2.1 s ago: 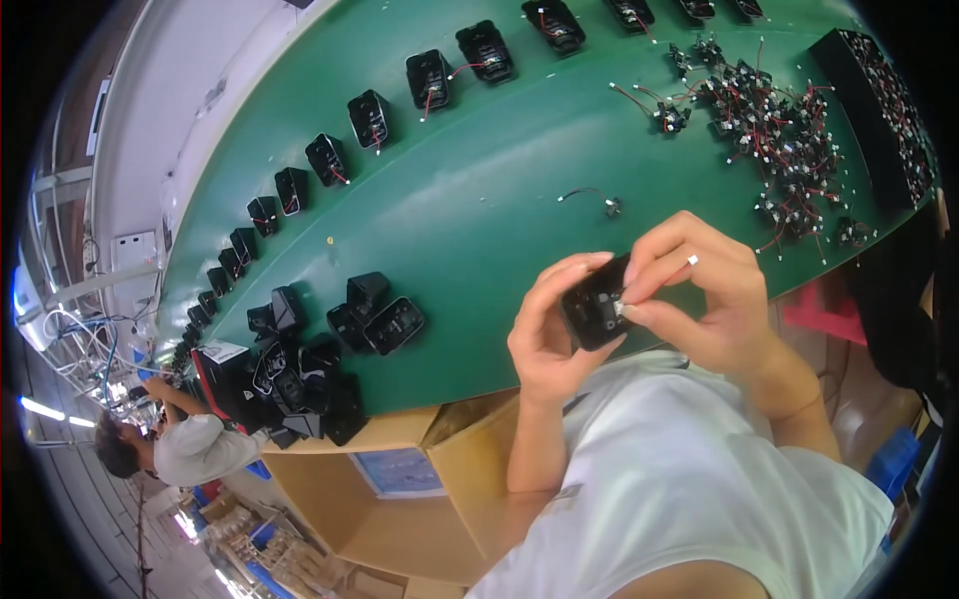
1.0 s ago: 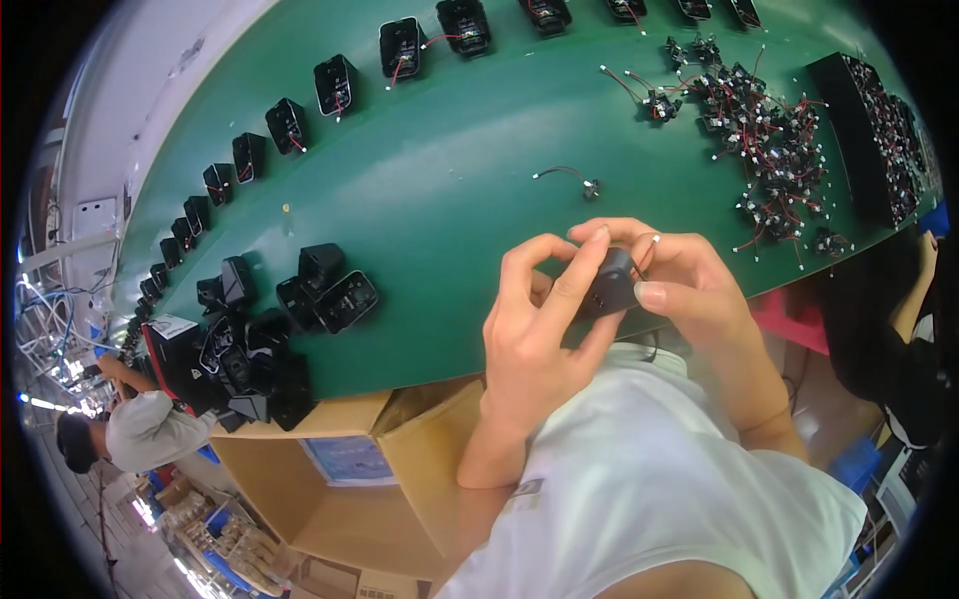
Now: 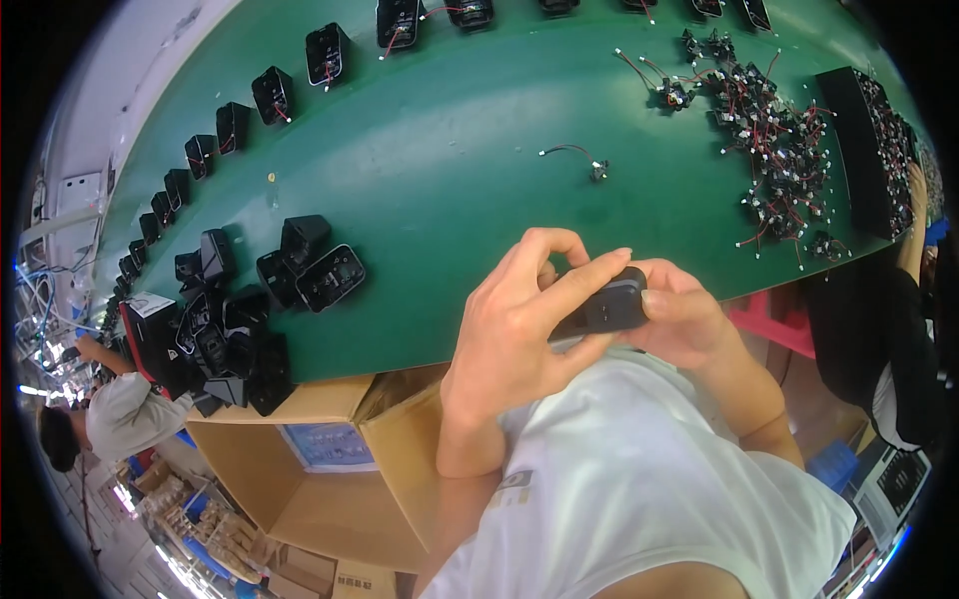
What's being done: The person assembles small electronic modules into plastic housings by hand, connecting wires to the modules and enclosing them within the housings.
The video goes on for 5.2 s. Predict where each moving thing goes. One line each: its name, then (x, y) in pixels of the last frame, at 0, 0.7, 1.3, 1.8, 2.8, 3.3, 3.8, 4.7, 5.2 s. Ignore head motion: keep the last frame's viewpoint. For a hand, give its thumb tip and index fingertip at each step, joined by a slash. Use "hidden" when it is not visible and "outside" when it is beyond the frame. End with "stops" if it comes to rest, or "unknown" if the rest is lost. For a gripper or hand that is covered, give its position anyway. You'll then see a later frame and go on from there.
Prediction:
black plastic housing: (605, 304) (790, 11) (780, 13) stops
black plastic housing: (330, 277) (329, 281) (416, 261) (531, 237) (585, 259) (588, 276) (593, 303) (622, 295) hidden
black plastic housing: (304, 238) (304, 238) (304, 238) (304, 238) (304, 238) (304, 238) (304, 238) (304, 238) (320, 220)
small wired electronic module: (598, 171) (598, 171) (598, 171) (617, 197) (615, 273) (603, 295) hidden hidden hidden
left hand: (591, 324)/(621, 252) (354, 284)/(299, 273) (433, 265)/(395, 222) (547, 255)/(499, 184) (600, 295)/(564, 194) (605, 326)/(568, 185) (605, 356)/(598, 211) (661, 341)/(608, 209) (389, 208)/(341, 184)
right hand: (652, 295)/(592, 295) (799, 33)/(798, 23) (665, 141)/(681, 110) (616, 217)/(623, 197) (613, 276)/(633, 264) (595, 294)/(615, 280) (611, 316)/(615, 306) (666, 292)/(630, 288) unknown

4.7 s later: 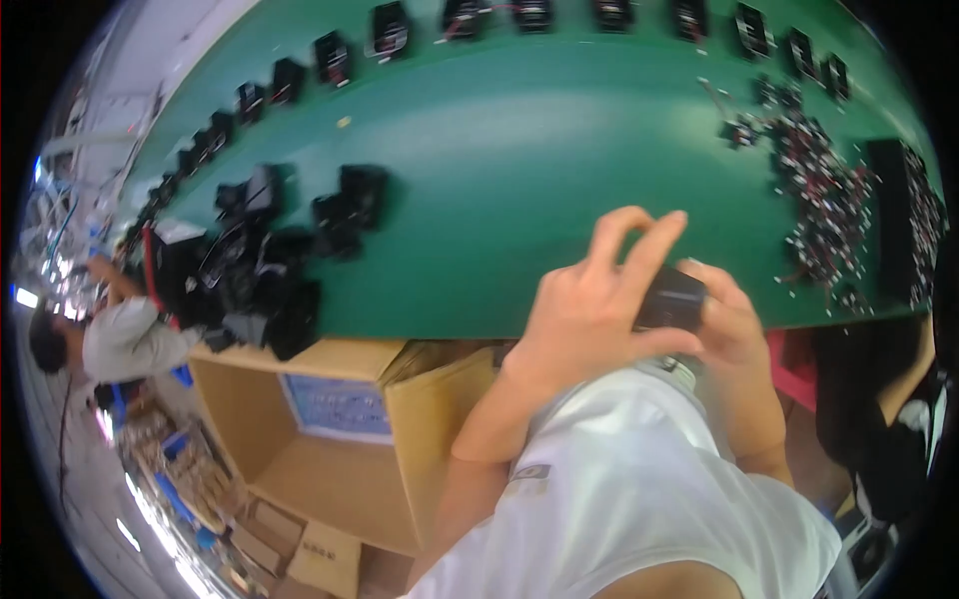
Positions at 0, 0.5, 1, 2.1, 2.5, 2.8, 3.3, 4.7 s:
black plastic housing: (670, 301) hidden hidden (853, 90) stops
black plastic housing: (363, 192) (371, 184) (441, 155) (439, 204) (462, 208) (484, 215) (532, 210) (569, 196)
small wired electronic module: (740, 132) (740, 132) (740, 132) (740, 132) (740, 132) (728, 133) (670, 114) (701, 172)
left hand: (694, 354)/(668, 220) (452, 179)/(410, 146) (489, 167)/(443, 125) (488, 214)/(417, 154) (501, 225)/(443, 148) (507, 232)/(464, 153) (554, 229)/(519, 151) (703, 241)/(706, 225)

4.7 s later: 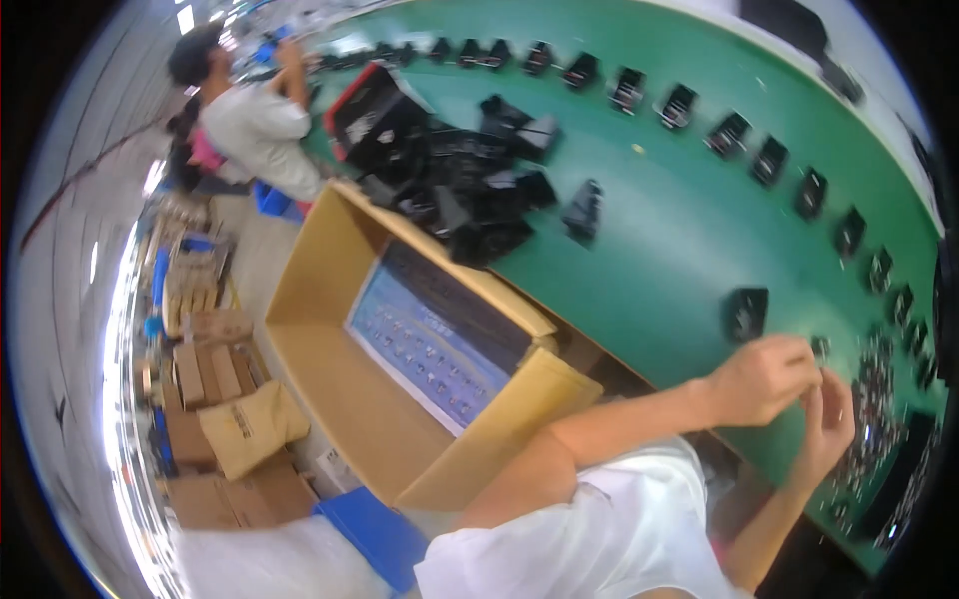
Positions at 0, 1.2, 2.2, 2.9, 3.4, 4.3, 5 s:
black plastic housing: (746, 314) (751, 356) (757, 388) (789, 396) (886, 381) (926, 358) (926, 363)
black plastic housing: (583, 211) (583, 211) (583, 211) (583, 211) (583, 211) (609, 238) (702, 310)
small wired electronic module: (818, 349) (753, 379) hidden hidden hidden hidden hidden
left hand: (800, 388)/(809, 378) (740, 391)/(773, 315) (753, 416)/(800, 345) (778, 428)/(804, 379) (513, 284)/(554, 358) (618, 264)/(612, 217) (705, 327)/(704, 275)
right hand: (811, 389)/(819, 372) (761, 386)/(769, 381) (767, 422)/(764, 399) (812, 405)/(785, 360) (872, 417)/(885, 386) (926, 375)/(930, 360) (817, 375)/(832, 358)

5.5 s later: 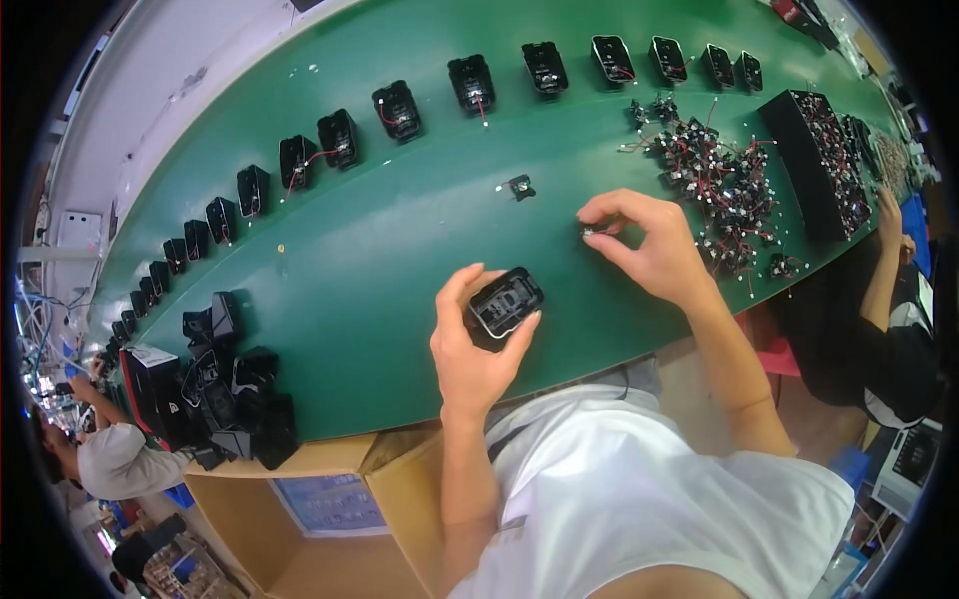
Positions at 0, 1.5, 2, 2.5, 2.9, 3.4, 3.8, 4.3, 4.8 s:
black plastic housing: (503, 304) (531, 362) (531, 344) (539, 336) (592, 279) (721, 163) (786, 80) (770, 69) (764, 72)
black plastic housing: (256, 367) (256, 367) (256, 367) (256, 367) (256, 367) (278, 359) (369, 317) (413, 291) (458, 274)
small wired electronic module: (592, 231) (550, 374) (538, 357) hidden hidden hidden hidden hidden hidden
left hand: (533, 313)/(481, 266) (508, 373)/(533, 290) (515, 352)/(514, 269) (547, 328)/(515, 249) (338, 303)/(268, 300) (295, 355)/(260, 341) (359, 304)/(338, 300) (419, 324)/(395, 253) (475, 313)/(412, 252)
right hand: (596, 242)/(589, 221) (567, 378)/(571, 368) (573, 382)/(554, 353) (569, 384)/(564, 348) (625, 323)/(610, 290) (741, 199)/(726, 171) (778, 109)/(774, 85) (772, 90)/(769, 75) (748, 58)/(739, 40)

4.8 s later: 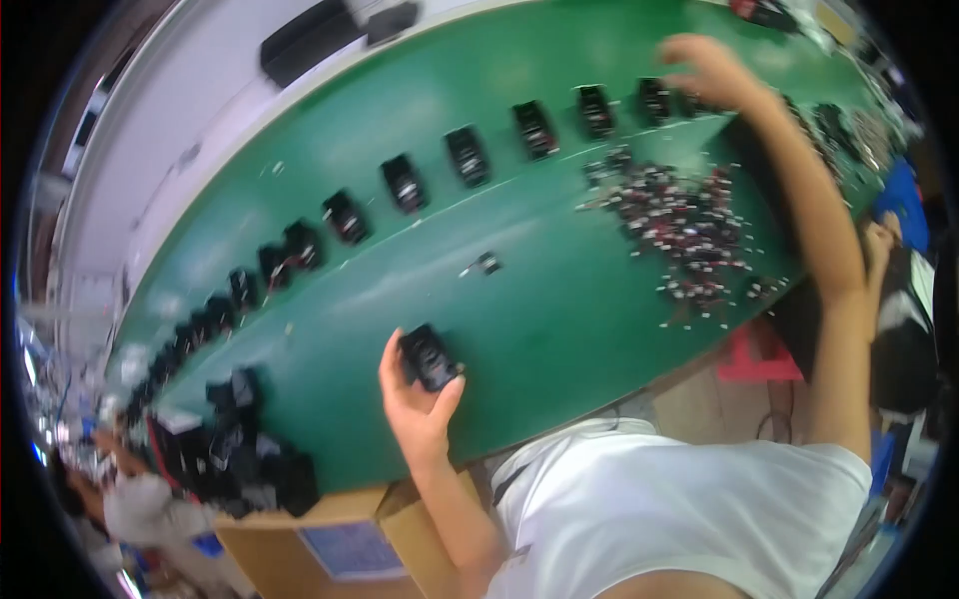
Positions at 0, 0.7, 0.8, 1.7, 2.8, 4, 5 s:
black plastic housing: (429, 358) (416, 376) (419, 383) (450, 376) (472, 389) (506, 403) (517, 389)
small wired electronic module: (489, 262) (442, 287) (444, 291) (462, 329) (476, 410) hidden hidden
left hand: (447, 390)/(386, 345) (444, 390)/(394, 355) (452, 401)/(393, 355) (486, 403)/(413, 351) (513, 416)/(438, 357) (553, 426)/(481, 366) (559, 426)/(485, 370)
right hand: (668, 77)/(657, 60) (458, 298)/(460, 287) (457, 294)/(460, 288) (469, 328)/(473, 316) (492, 409)/(492, 398) (536, 414)/(520, 420) (559, 379)/(532, 379)

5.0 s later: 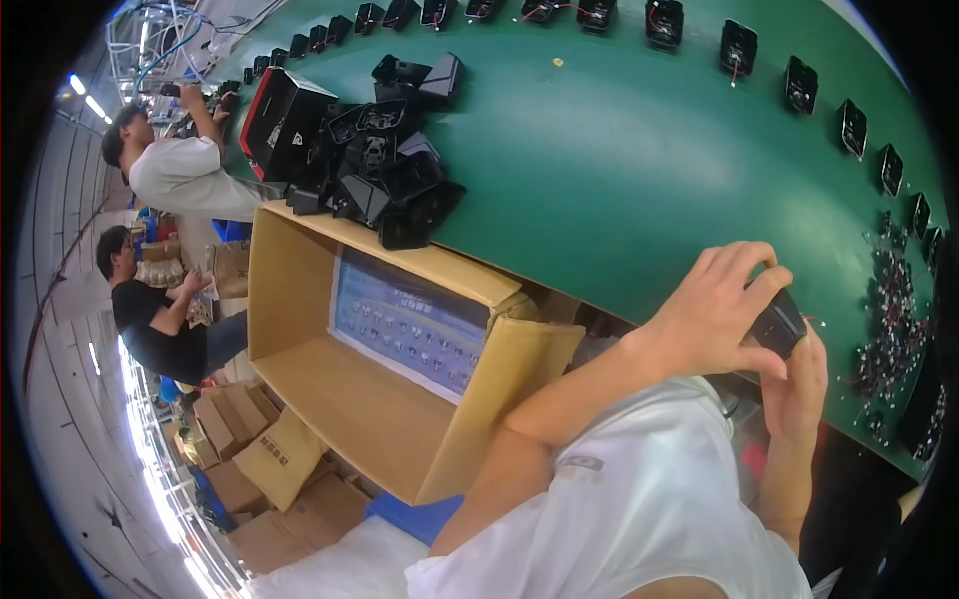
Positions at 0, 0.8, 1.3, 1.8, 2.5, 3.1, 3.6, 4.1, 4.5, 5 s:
black plastic housing: (436, 202) (451, 191) (461, 184) (595, 177) (715, 217) (742, 254) (754, 294) (750, 311) (749, 312) (737, 322)
small wired electronic module: hidden hidden hidden hidden (845, 238) (810, 318) (785, 323) (775, 333) (752, 335) hidden
left hand: (779, 380)/(782, 277) (467, 166)/(424, 155) (497, 170)/(459, 152) (625, 204)/(614, 166) (711, 246)/(711, 175) (736, 279)/(750, 208) (746, 327)/(767, 243) (740, 376)/(754, 243) (736, 386)/(761, 260) (741, 379)/(783, 280)

